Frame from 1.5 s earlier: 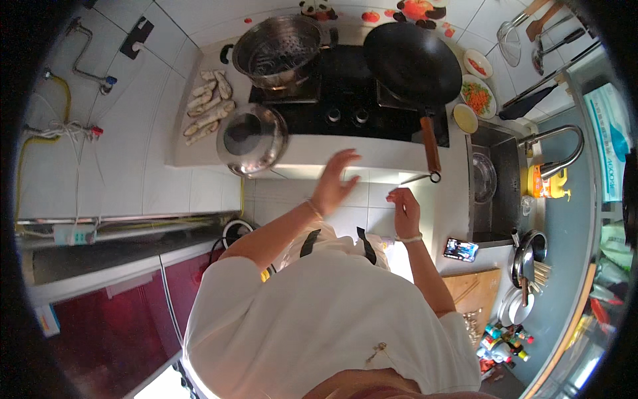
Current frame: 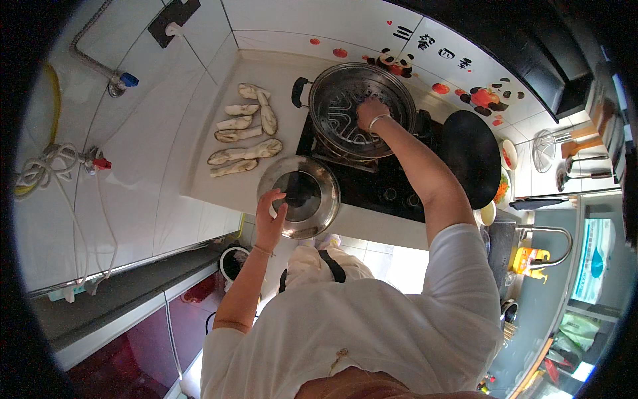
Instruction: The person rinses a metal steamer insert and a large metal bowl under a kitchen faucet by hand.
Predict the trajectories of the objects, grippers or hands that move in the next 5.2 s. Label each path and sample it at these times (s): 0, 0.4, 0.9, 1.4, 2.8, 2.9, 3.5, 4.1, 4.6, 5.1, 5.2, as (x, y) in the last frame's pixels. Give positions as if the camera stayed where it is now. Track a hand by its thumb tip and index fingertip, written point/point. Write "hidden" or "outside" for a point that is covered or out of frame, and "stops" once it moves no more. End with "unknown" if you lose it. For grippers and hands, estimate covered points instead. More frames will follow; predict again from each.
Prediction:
perforated metal steamer insert: (357, 116) (363, 104) (469, 152) (514, 259) (492, 261) (492, 261) (488, 263) (489, 266) (492, 254) (495, 259) (495, 259)
gray mesh dishcloth: (508, 277) (508, 277) (508, 277) (508, 277) (508, 277) (508, 277) (512, 273) (498, 255) (484, 267) (500, 248) (500, 252)
left hand: (286, 206)/(283, 196) (287, 204)/(286, 195) (351, 212)/(354, 203) (464, 287)/(462, 281) (483, 248)/(482, 249) (484, 248)/(483, 249) (480, 248)/(478, 248) (484, 252)/(482, 250) (486, 246)/(485, 242) (489, 251)/(487, 245) (489, 251)/(487, 246)
right hand: (362, 120)/(368, 116) (372, 103)/(380, 103) (471, 151)/(475, 151) (514, 261)/(513, 259) (524, 234)/(522, 230) (524, 232)/(523, 230) (517, 266)/(523, 270) (497, 257)/(499, 253) (484, 267)/(485, 264) (493, 249)/(496, 244) (492, 251)/(495, 247)

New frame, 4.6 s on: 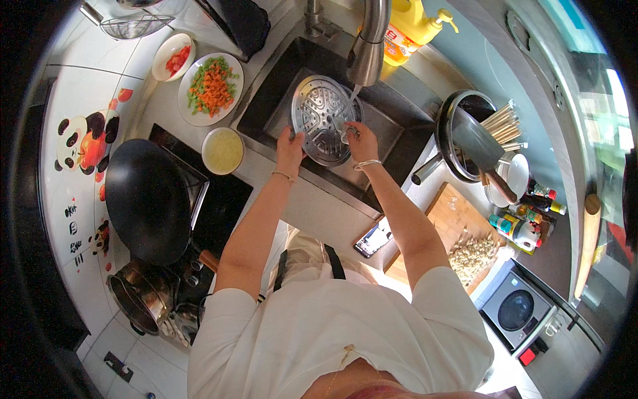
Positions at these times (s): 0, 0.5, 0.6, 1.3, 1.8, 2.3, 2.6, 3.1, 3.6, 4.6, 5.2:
perforated metal steamer insert: (325, 120) (334, 121) (333, 123) (326, 120) (311, 123) (320, 124) (318, 118) (316, 126) (315, 120) (333, 131) (334, 109)
gray mesh dishcloth: (349, 132) (312, 112) (317, 117) (342, 123) (367, 129) (380, 136) (380, 136) (374, 131) (338, 122) (367, 90) (337, 109)
left hand: (302, 132)/(299, 127) (309, 134)/(304, 126) (309, 135)/(306, 127) (302, 132)/(300, 126) (288, 129)/(287, 124) (309, 112)/(295, 102) (337, 87)/(340, 95) (292, 119)/(276, 115) (299, 107)/(290, 107) (302, 127)/(301, 121) (300, 110)/(306, 101)
right hand: (349, 132)/(347, 126) (316, 117)/(309, 106) (317, 123)/(312, 114) (337, 133)/(333, 121) (366, 125)/(368, 120) (347, 100)/(339, 98) (348, 94)/(337, 92) (364, 135)/(372, 125) (339, 126)/(342, 124) (348, 97)/(354, 88) (325, 116)/(329, 95)

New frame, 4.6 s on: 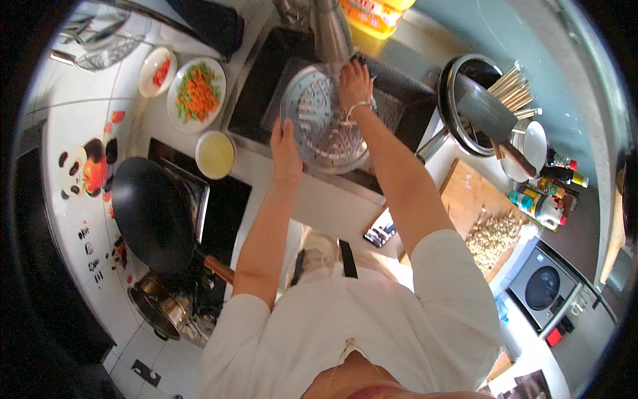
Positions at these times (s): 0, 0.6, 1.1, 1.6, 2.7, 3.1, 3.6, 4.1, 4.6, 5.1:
perforated metal steamer insert: (326, 118) (322, 94) (319, 104) (306, 100) (319, 105) (312, 104) (320, 94) (322, 91) (329, 97) (317, 111)
gray mesh dishcloth: (357, 68) (319, 93) (294, 70) (310, 101) (292, 90) (356, 91) (388, 47) outside (367, 70) (349, 79)
left hand: (289, 118)/(290, 111) (284, 101)/(291, 90) (285, 111)/(291, 101) (281, 107)/(285, 100) (281, 111)/(296, 104) (278, 113)/(288, 104) (282, 104)/(294, 97) (284, 100)/(297, 94) (290, 105)/(305, 99) (284, 115)/(295, 110)
right hand: (340, 79)/(345, 69) (312, 102)/(314, 80) (295, 78)/(297, 64) (314, 121)/(312, 104) (289, 100)/(277, 84) (364, 78)/(365, 70) outside outside (368, 56)/(363, 55) (338, 84)/(340, 69)

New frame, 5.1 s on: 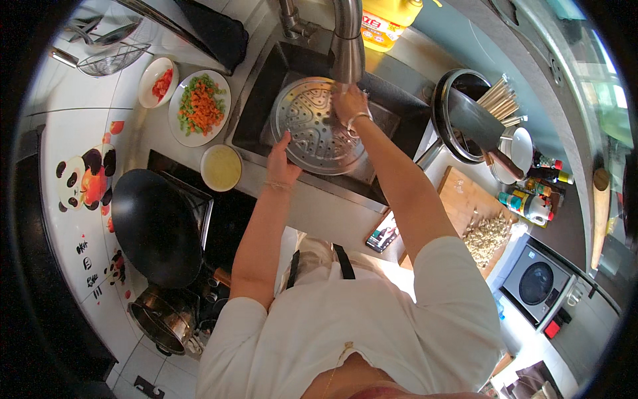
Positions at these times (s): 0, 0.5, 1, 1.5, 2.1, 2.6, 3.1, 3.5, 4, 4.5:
perforated metal steamer insert: (319, 126) (326, 117) (333, 114) (320, 106) (326, 107) (326, 107) (327, 121) (326, 121) (329, 118) (321, 114)
gray mesh dishcloth: (348, 95) (296, 137) (293, 108) (375, 115) (377, 129) (384, 126) (306, 117) (298, 112) (289, 112) (348, 110)
left hand: (288, 130)/(298, 125) (280, 119)/(301, 120) (286, 125)/(303, 119) (283, 116)/(284, 114) (286, 116)/(276, 120) (297, 127)/(301, 120) (287, 131)/(309, 125) (296, 129)/(300, 126) (308, 143)/(304, 131) (301, 133)/(299, 125)
right hand: (337, 99)/(338, 85) (305, 140)/(294, 124) (299, 125)/(287, 112) (378, 119)/(376, 104) (370, 123)/(377, 113) (382, 123)/(383, 119) (312, 124)/(307, 107) (304, 118)/(293, 102) (289, 124)/(275, 110) (339, 115)/(338, 100)

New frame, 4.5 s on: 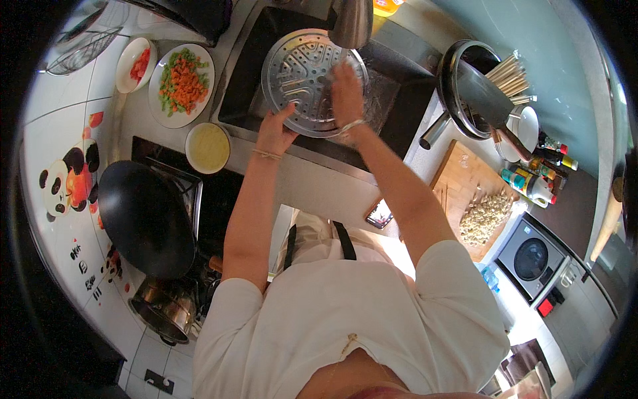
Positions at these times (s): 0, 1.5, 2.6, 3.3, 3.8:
perforated metal steamer insert: (315, 83) (288, 84) (303, 85) (329, 70) (320, 73)
gray mesh dishcloth: (344, 78) (332, 63) (369, 80) hidden hidden
left hand: (293, 104)/(291, 96) (274, 97)/(274, 93) (276, 102)/(274, 100) (274, 86)/(280, 83) (278, 84)/(275, 73)
right hand: (334, 83)/(333, 68) (348, 49)/(343, 48) (352, 84)/(349, 84) (368, 94)/(367, 84) (354, 97)/(349, 85)

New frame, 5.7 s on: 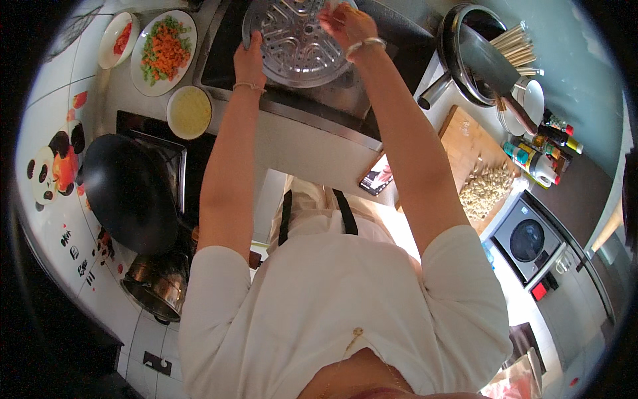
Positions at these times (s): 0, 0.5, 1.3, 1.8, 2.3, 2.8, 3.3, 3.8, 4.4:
perforated metal steamer insert: (300, 35) (294, 41) (324, 37) (310, 25) (290, 42) (335, 57) (323, 34) (316, 44) (326, 41)
left hand: (257, 34)/(254, 37) (254, 36)/(254, 40) (271, 41)/(261, 46) (253, 28)/(257, 28) (230, 26)/(241, 32) (267, 59)/(271, 54) (270, 40)/(262, 25) (268, 28)/(259, 25) (283, 48)/(264, 30)
right hand: (344, 5)/(336, 7) outside/(318, 4) (378, 43)/(380, 34) (367, 46)/(368, 37) (337, 61)/(332, 55) (389, 60)/(391, 54) (374, 59)/(377, 48) (362, 57)/(360, 52) (368, 58)/(364, 51)

